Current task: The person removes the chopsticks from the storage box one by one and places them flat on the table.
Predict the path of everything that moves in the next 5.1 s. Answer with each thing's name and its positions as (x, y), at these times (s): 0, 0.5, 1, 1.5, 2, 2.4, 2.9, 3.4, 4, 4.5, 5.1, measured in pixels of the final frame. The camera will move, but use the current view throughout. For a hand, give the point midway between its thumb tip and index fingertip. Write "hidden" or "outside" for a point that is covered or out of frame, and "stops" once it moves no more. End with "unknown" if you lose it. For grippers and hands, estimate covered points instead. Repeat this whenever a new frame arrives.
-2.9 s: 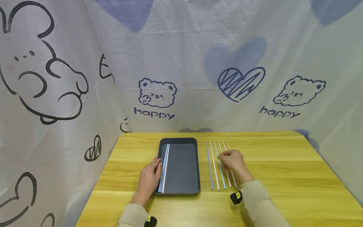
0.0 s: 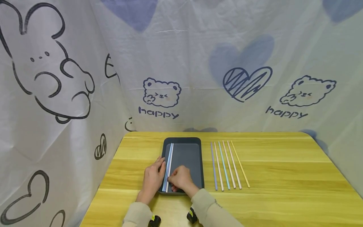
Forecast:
pale pink chopstick: (170, 168) (171, 168) (173, 166) (176, 167) (178, 165) (181, 159) (184, 156) (191, 153) (206, 149) (218, 150) (235, 154)
right hand: (169, 177) (169, 178) (170, 177) (172, 178) (174, 176) (178, 170) (181, 167) (188, 162) (202, 158) (213, 157) (231, 159)

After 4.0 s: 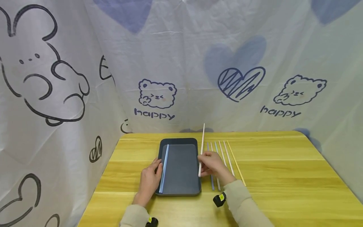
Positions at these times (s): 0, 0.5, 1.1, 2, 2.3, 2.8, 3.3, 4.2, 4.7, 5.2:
pale pink chopstick: (202, 149) (214, 150) (231, 154) (241, 158) stops
right hand: (198, 158) (209, 157) (227, 159) (238, 164) (238, 164) (238, 164) (239, 165) (225, 158) (208, 154) (194, 155)

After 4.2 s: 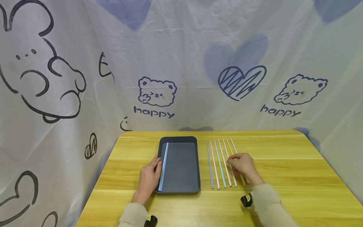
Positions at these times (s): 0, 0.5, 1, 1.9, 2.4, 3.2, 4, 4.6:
right hand: (224, 158) (207, 154) (193, 154) (173, 166) (168, 171) (163, 175) (165, 175) (167, 176)

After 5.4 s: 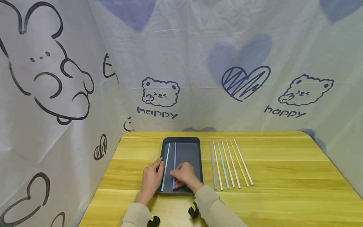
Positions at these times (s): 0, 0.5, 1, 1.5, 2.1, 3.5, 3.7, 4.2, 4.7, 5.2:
periwinkle blue chopstick: (175, 165) (177, 160) (184, 157) (197, 152) (221, 151) (251, 157) (251, 158) (250, 160) stops
right hand: (172, 171) (175, 167) (182, 163) (195, 158) (218, 155) (248, 162) (248, 163) stops

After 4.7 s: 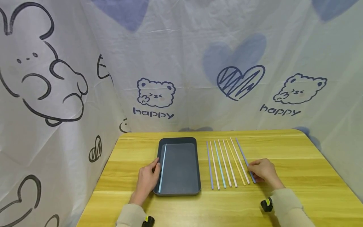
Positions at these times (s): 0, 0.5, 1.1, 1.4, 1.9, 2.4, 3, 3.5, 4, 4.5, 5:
right hand: (244, 164) (244, 165) (228, 157) (217, 157) (200, 157) (184, 163) (171, 174) (165, 179) (163, 178) (165, 177) (166, 178)

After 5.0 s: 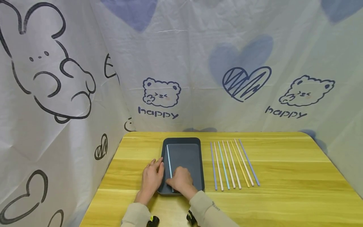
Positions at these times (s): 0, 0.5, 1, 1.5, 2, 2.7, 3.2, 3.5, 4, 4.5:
light aqua chopstick: (170, 168) (173, 168) (181, 161) (197, 153) (216, 150) (240, 152) (253, 159) (255, 160) stops
right hand: (170, 177) (173, 178) (181, 171) (195, 163) (213, 160) (236, 161) (250, 167) (252, 168) stops

